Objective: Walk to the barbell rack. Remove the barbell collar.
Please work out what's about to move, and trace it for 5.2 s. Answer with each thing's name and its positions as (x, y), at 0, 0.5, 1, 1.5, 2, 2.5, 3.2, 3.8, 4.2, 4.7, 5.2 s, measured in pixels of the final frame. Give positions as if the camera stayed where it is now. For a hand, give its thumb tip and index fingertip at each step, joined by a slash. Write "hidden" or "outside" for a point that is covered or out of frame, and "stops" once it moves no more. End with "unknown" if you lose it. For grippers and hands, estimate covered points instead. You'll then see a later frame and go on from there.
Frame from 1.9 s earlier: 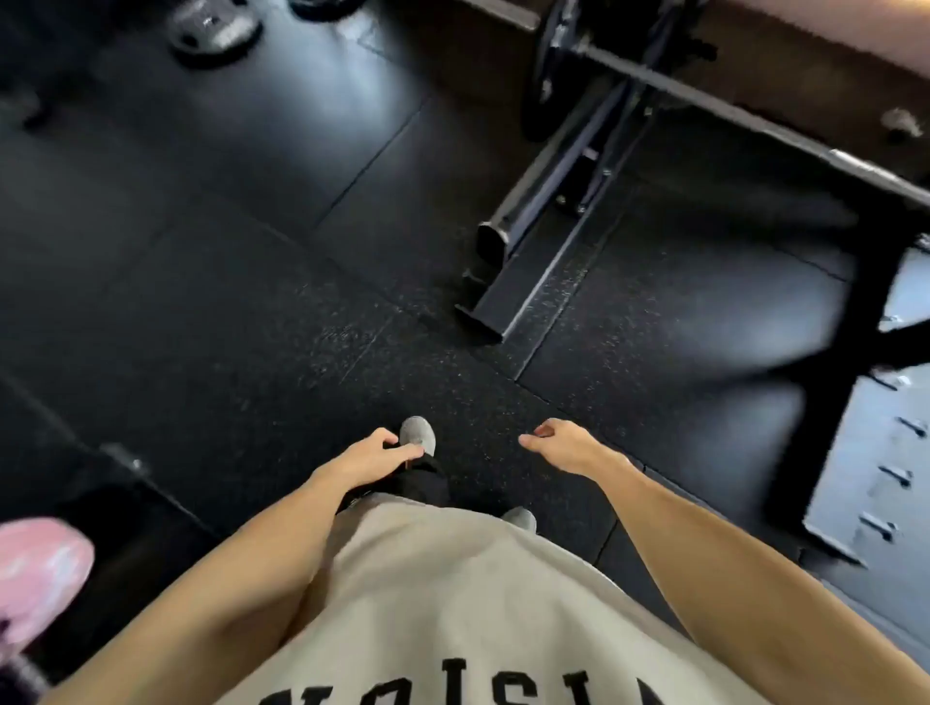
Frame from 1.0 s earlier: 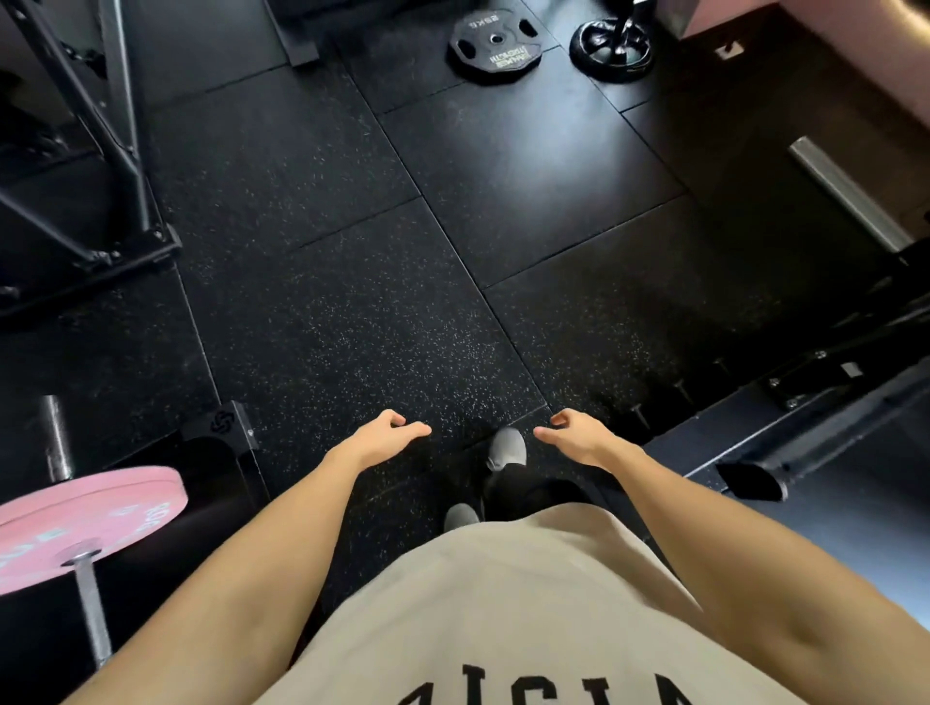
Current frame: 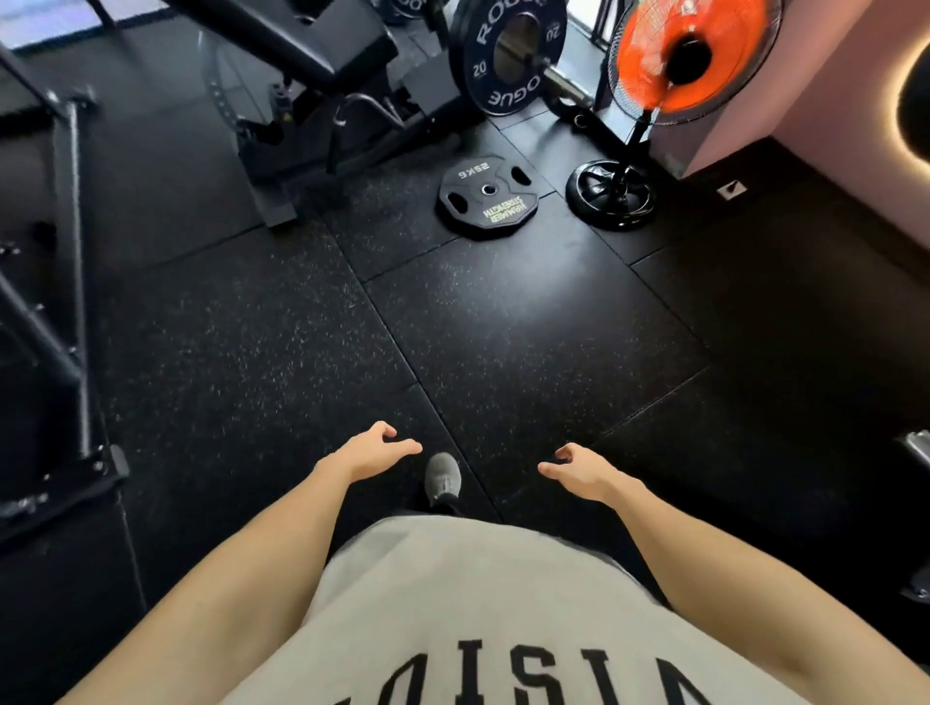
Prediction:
left hand: (419, 434)/(392, 428) (433, 248)/(413, 257) (503, 129)/(481, 147) (610, 94)/(604, 103) (700, 134)/(700, 164) (827, 172)/(824, 203) outside outside outside outside outside
right hand: (537, 454)/(557, 446) (522, 285)/(542, 291) (572, 178)/(586, 197) (652, 157)/(658, 187) (682, 204)/(668, 244) (736, 238)/(716, 276) outside outside outside outside outside

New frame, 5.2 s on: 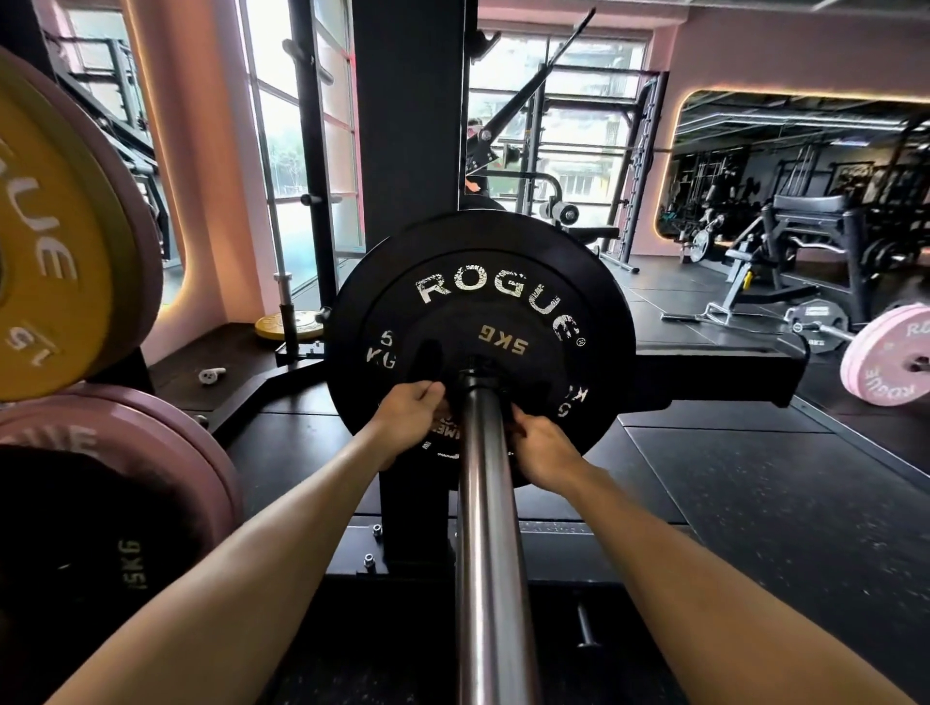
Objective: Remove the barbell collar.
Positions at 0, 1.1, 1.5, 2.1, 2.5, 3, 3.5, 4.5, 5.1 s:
black barbell collar: (480, 382) (481, 382) (482, 381) (483, 383) (486, 405) (510, 529) (525, 670) (764, 355) (711, 324)
left hand: (439, 387)/(453, 405) (478, 364)/(468, 389) (479, 361)/(453, 373) (472, 364)/(451, 379) (477, 388)/(449, 401) (487, 509)/(457, 515) (500, 695)/outside (806, 342)/(713, 311) (707, 321)/(667, 298)
right hand: (519, 434)/(503, 395) (494, 359)/(509, 395) (488, 351)/(504, 383) (534, 372)/(524, 415) (539, 395)/(534, 443) (579, 524)/(582, 609) (636, 682)/outside (852, 343)/(838, 368) (738, 317)/(737, 323)

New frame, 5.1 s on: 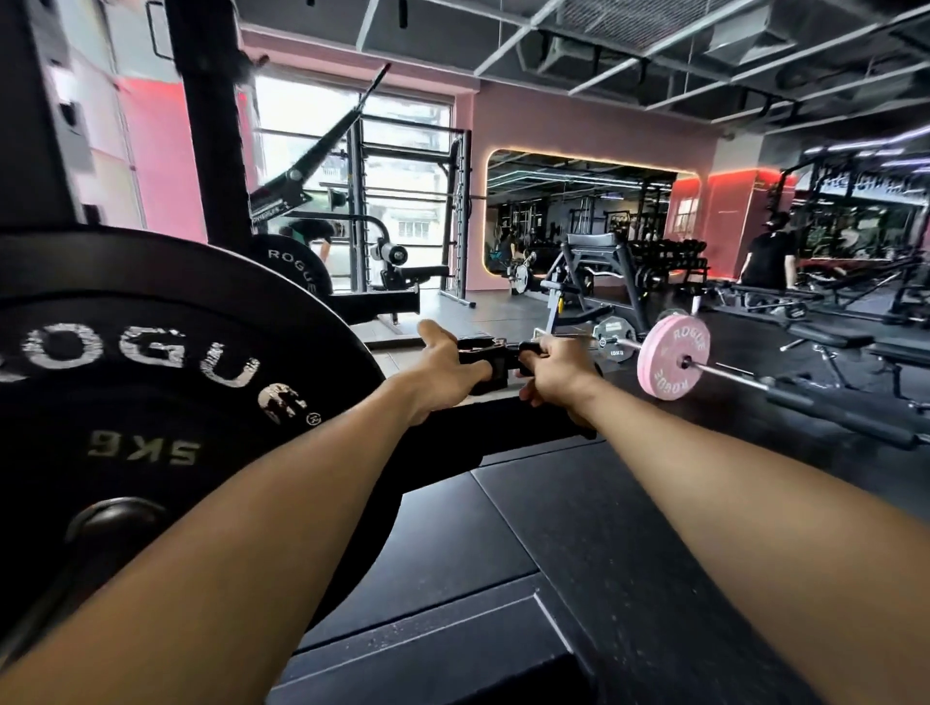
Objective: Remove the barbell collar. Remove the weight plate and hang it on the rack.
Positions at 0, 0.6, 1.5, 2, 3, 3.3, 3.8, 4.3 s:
black barbell collar: (501, 363) (493, 389) (486, 394) stops
small black Hammer Strength 5 kg plate: (116, 531) (116, 531) (116, 531) (116, 531) (129, 528) (136, 527) (90, 619) outside
left hand: (486, 364)/(441, 340) (491, 403)/(441, 365) (491, 456)/(456, 407) (321, 547)/(273, 457) outside outside outside unknown
right hand: (521, 354)/(520, 362) (519, 386)/(518, 393) (515, 428)/(533, 384) (435, 509)/(463, 429) (251, 524)/(301, 458) (250, 491)/(292, 428) (238, 558)/(244, 532) outside

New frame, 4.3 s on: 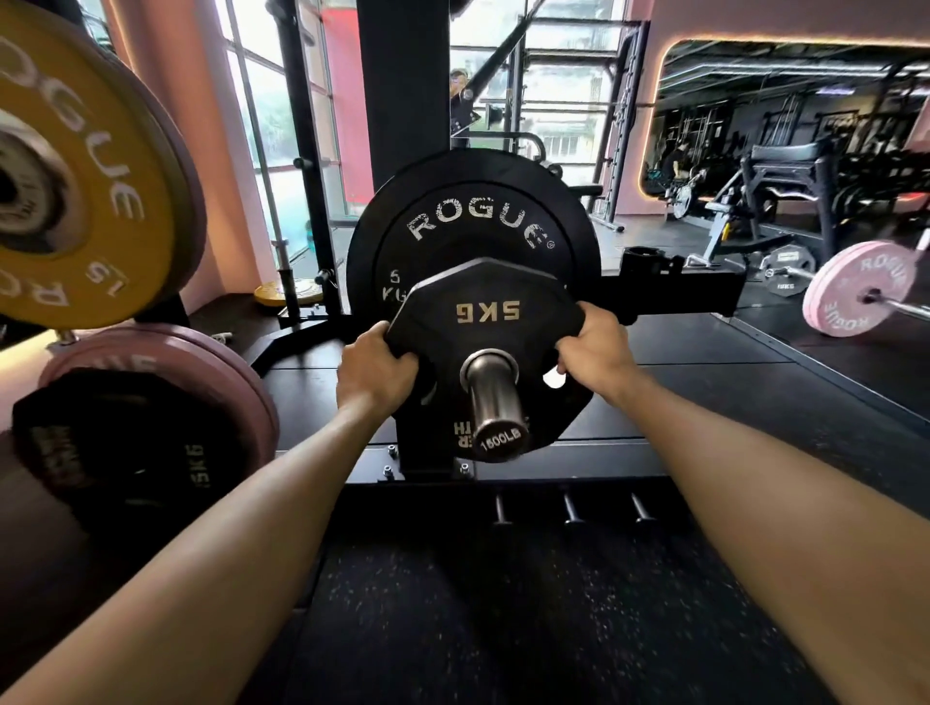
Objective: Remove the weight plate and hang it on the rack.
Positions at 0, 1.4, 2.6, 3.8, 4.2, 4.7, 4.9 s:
small black Hammer Strength 5 kg plate: (488, 363) outside hidden hidden hidden outside outside
left hand: (407, 354)/(409, 348) outside unknown
right hand: (573, 351)/(560, 338) outside unknown

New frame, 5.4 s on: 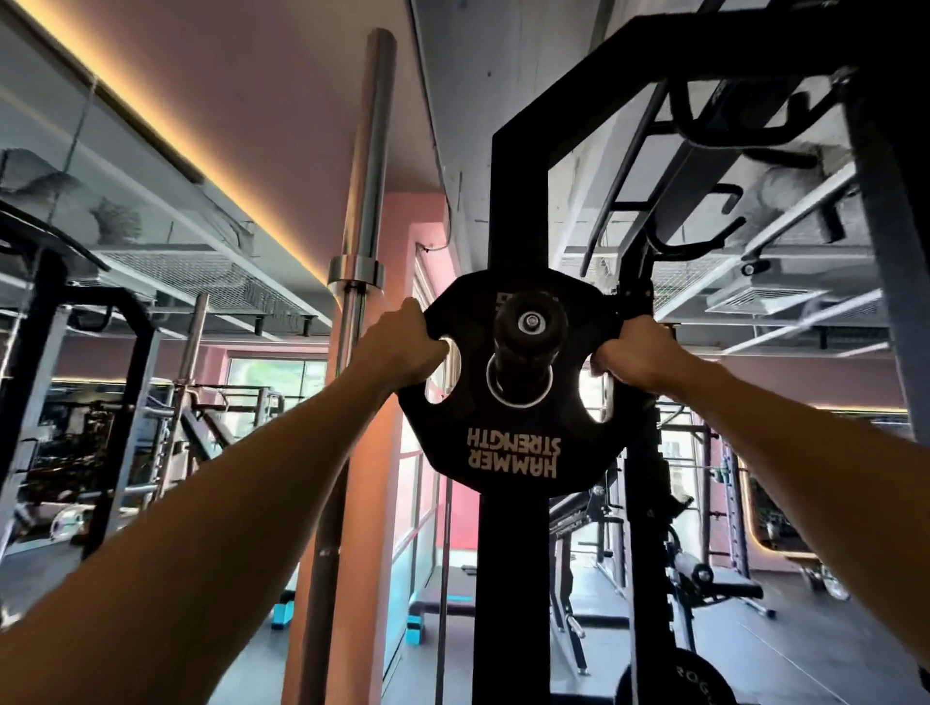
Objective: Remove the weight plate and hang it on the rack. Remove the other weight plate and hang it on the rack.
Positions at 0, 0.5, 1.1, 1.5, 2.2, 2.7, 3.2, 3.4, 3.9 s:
left hand: (441, 345)/(419, 331) (445, 347)/(415, 323) (430, 672)/(405, 609) outside unknown
right hand: (593, 372)/(598, 373) (591, 367)/(595, 370) (620, 643)/(641, 602) outside unknown

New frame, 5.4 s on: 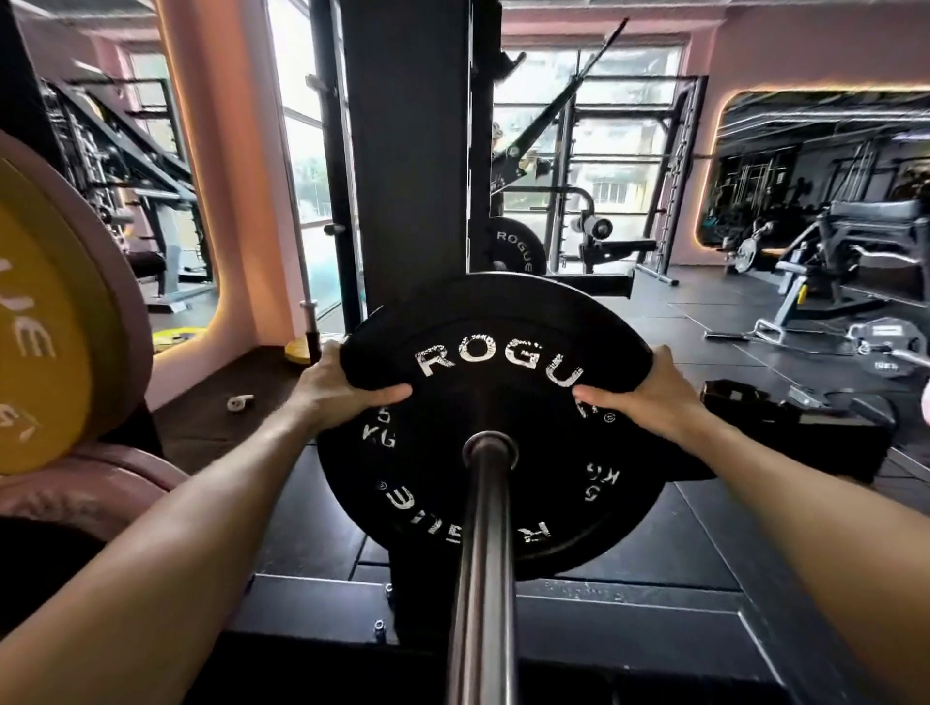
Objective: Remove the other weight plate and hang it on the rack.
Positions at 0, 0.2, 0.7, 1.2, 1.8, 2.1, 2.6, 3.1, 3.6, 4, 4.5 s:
large black Rogue 5 kg bumper plate: (491, 436) (489, 437) (483, 538) outside hidden hidden hidden hidden hidden hidden hidden
left hand: (407, 385)/(352, 357) (409, 383)/(351, 358) (380, 456)/(306, 406) outside/(170, 604) unknown
right hand: (572, 390)/(628, 361) (574, 385)/(629, 364) (612, 484)/(656, 430) outside/(792, 683) unknown

